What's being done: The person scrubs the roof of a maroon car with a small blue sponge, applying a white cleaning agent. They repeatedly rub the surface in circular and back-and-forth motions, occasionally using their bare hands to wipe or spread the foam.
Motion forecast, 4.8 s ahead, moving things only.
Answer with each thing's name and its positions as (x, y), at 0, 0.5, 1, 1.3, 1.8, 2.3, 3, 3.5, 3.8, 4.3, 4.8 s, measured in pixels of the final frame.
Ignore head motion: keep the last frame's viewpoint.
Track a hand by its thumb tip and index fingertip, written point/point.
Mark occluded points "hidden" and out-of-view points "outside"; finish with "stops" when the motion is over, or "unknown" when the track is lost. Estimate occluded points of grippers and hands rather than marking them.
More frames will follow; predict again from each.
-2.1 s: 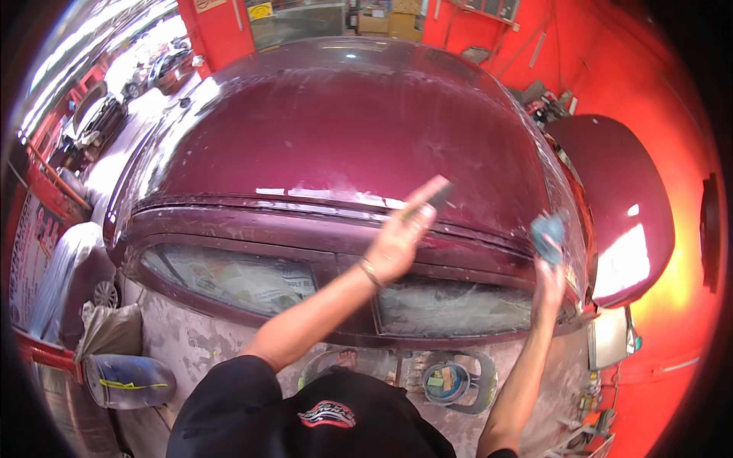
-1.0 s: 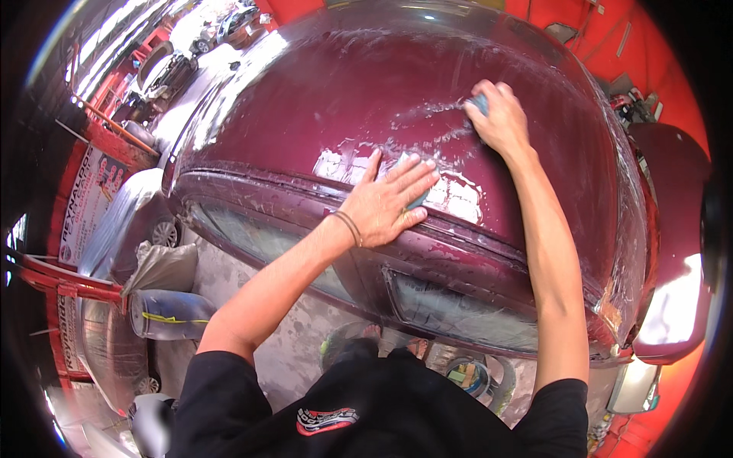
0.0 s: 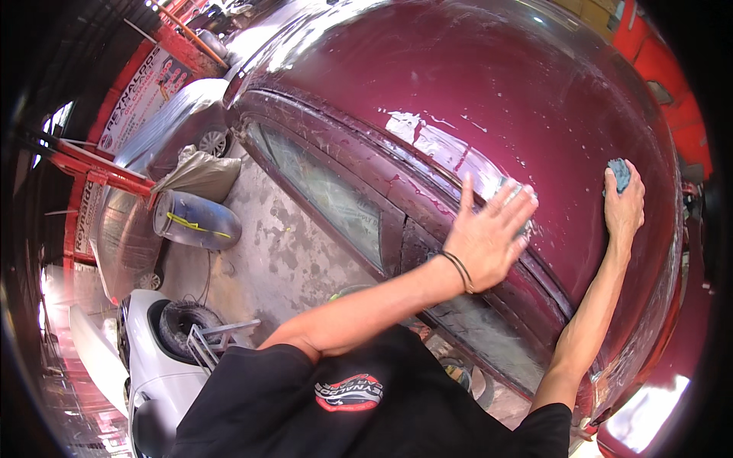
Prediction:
crumpled blue cloth: (619, 174) (619, 172) (606, 167) (607, 166) (628, 171) (619, 177) (621, 178) (623, 181) stops
small flat blue-grey sponge pad: (515, 211) hidden hidden hidden (547, 110) hidden hidden hidden hidden hidden hidden
left hand: (518, 227)/(523, 186) (502, 206)/(496, 160) (536, 254)/(548, 211) (498, 171)/(513, 141) (558, 137)/(561, 110) (568, 121)/(576, 102) (560, 61)/(560, 48) (530, 58)/(534, 43) (516, 68)/(523, 53) (498, 30)/(496, 19) (448, 45)/(448, 27)
right hand: (613, 172)/(630, 162) (613, 168)/(630, 159) (598, 155)/(601, 144) (599, 157)/(606, 154) (622, 171)/(635, 163) (612, 176)/(623, 163) (614, 178)/(625, 165) (617, 179)/(628, 166) (621, 185)/(632, 172) (620, 183)/(630, 168) (623, 177)/(629, 170)

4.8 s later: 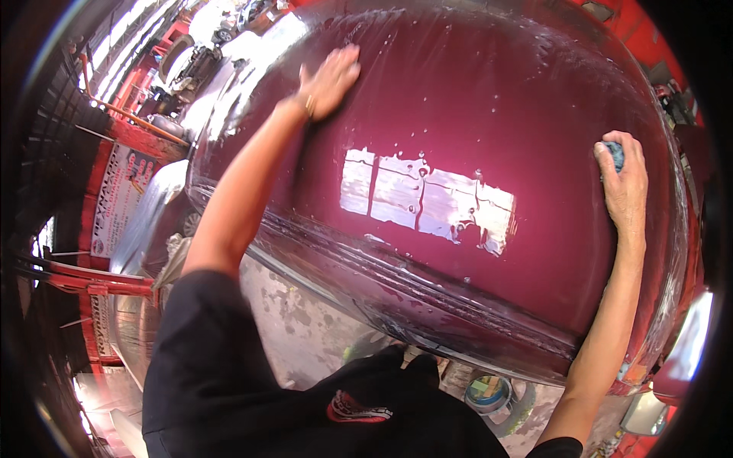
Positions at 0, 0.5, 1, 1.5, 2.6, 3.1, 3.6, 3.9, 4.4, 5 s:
crumpled blue cloth: (613, 155) (538, 56) (625, 177) (649, 212) (650, 206) (640, 195) (641, 198) (640, 200) (637, 198) (628, 192)
small flat blue-grey sponge pad: hidden (366, 161) (314, 181) (305, 147) hidden (385, 210) (364, 148) (353, 118) (338, 79) hidden
left hand: (356, 73)/(353, 51) (378, 194)/(387, 149) (331, 206)/(337, 165) (312, 173)/(317, 136) (336, 77)/(330, 56) (405, 250)/(407, 197) (407, 238)/(402, 188) (340, 191)/(334, 152) (360, 85)/(355, 59) (419, 79)/(413, 53)
right hand: (606, 147)/(611, 135) (506, 42)/(517, 44) (615, 171)/(641, 146) (644, 226)/(669, 216) (648, 222)/(669, 210) (638, 211)/(661, 198) (635, 214)/(661, 205) (638, 216)/(664, 204) (634, 215)/(660, 204) (621, 213)/(653, 202)

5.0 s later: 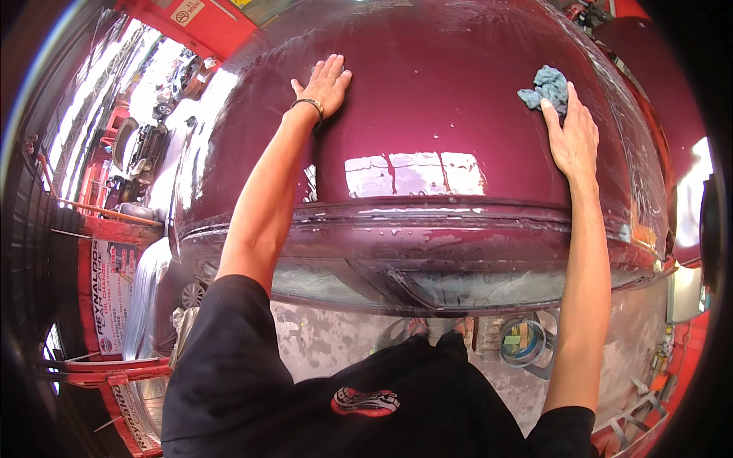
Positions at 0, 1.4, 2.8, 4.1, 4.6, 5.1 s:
crumpled blue cloth: (546, 89) (559, 96) (561, 101) (524, 98) stops
small flat blue-grey sponge pad: hidden (478, 161) hidden (289, 181) hidden hidden
left hand: (347, 75)/(338, 58) (482, 187)/(489, 150) (347, 51)/(344, 37) (230, 165)/(231, 159) (225, 170)/(227, 164) (225, 171)/(226, 165)
right hand: (547, 106)/(573, 88) (554, 111)/(583, 96) (562, 116)/(586, 95) (292, 193)/(282, 169) (271, 164)/(269, 142) (262, 170)/(258, 148)

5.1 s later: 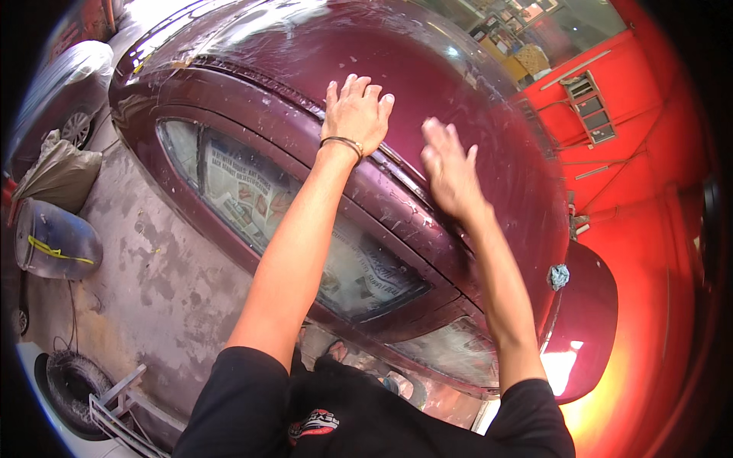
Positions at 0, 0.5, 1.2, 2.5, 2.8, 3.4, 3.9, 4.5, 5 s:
left hand: (388, 99)/(375, 87) (385, 68)/(372, 67) (416, 60)/(414, 51) (426, 69)/(426, 61) (411, 59)/(410, 51) (419, 65)/(418, 55) (417, 63)/(417, 55) (429, 71)/(421, 54) (429, 70)/(419, 53)
right hand: (427, 152)/(430, 127) (420, 165)/(417, 137) (453, 125)/(446, 106) (480, 89)/(481, 82) (466, 91)/(461, 78) (498, 104)/(496, 95) (503, 121)/(501, 109) (511, 120)/(509, 111) (492, 108)/(488, 95)

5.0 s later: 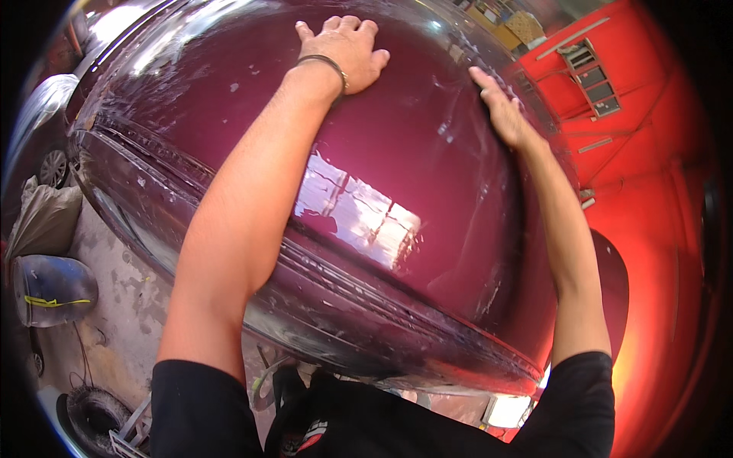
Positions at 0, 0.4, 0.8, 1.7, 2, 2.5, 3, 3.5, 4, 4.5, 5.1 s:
crumpled blue cloth: (574, 298) (574, 298) (574, 298) (574, 298) (574, 298) (574, 298) (574, 298) (574, 298) (574, 298) (555, 279) (545, 228)
small flat blue-grey sponge pad: hidden hidden hidden hidden hidden hidden hidden hidden (551, 291) (502, 303) (504, 275)
left hand: (376, 50)/(361, 28) (363, 46)/(346, 23) (375, 50)/(358, 26) (377, 52)/(364, 28) (367, 49)/(352, 27) (369, 55)/(356, 33) (370, 55)/(358, 32) (378, 63)/(358, 31) (568, 314)/(551, 258) (492, 312)/(520, 280) (508, 285)/(516, 245)
right hand: (479, 93)/(471, 72) (439, 105)/(419, 78) (452, 61)/(447, 44) (505, 111)/(499, 93) (485, 154)/(483, 121) (505, 162)/(502, 136) (533, 160)/(534, 144) (549, 196)/(552, 183) (579, 300)/(546, 265) (549, 276)/(567, 269) (538, 228)/(540, 224)

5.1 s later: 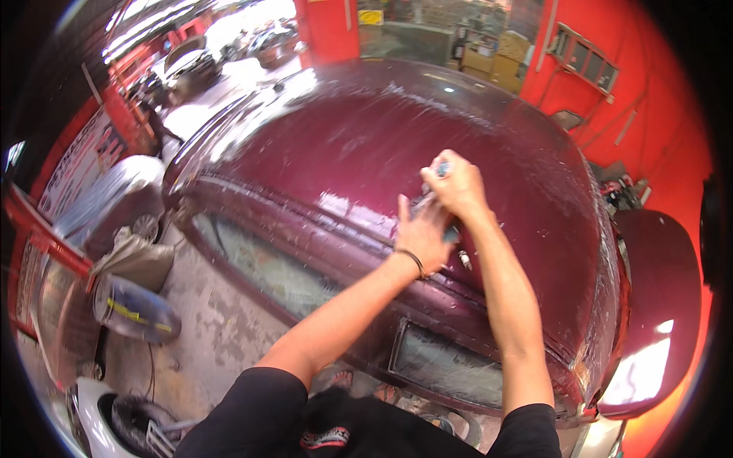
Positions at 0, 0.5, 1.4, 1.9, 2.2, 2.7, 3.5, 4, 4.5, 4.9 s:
crumpled blue cloth: (443, 169) (561, 223) (566, 226) (563, 224) (562, 225) (563, 225) (557, 221) stops
small flat blue-grey sponge pad: (444, 227) (405, 189) hidden hidden (350, 157) (412, 177) (440, 167) (456, 161) (467, 185) hidden
left hand: (452, 234)/(447, 199) (409, 200)/(407, 170) (341, 177)/(335, 156) (342, 158)/(336, 138) (354, 165)/(353, 141) (414, 182)/(420, 160) (438, 131)/(431, 115) (460, 171)/(461, 150) (472, 201)/(479, 179) (498, 163)/(495, 145)
right hand: (429, 170)/(440, 169) (550, 221)/(563, 211) (559, 222)/(569, 213) (556, 221)/(567, 211) (556, 222)/(566, 213) (556, 223)/(567, 213) (548, 224)/(562, 210) stops

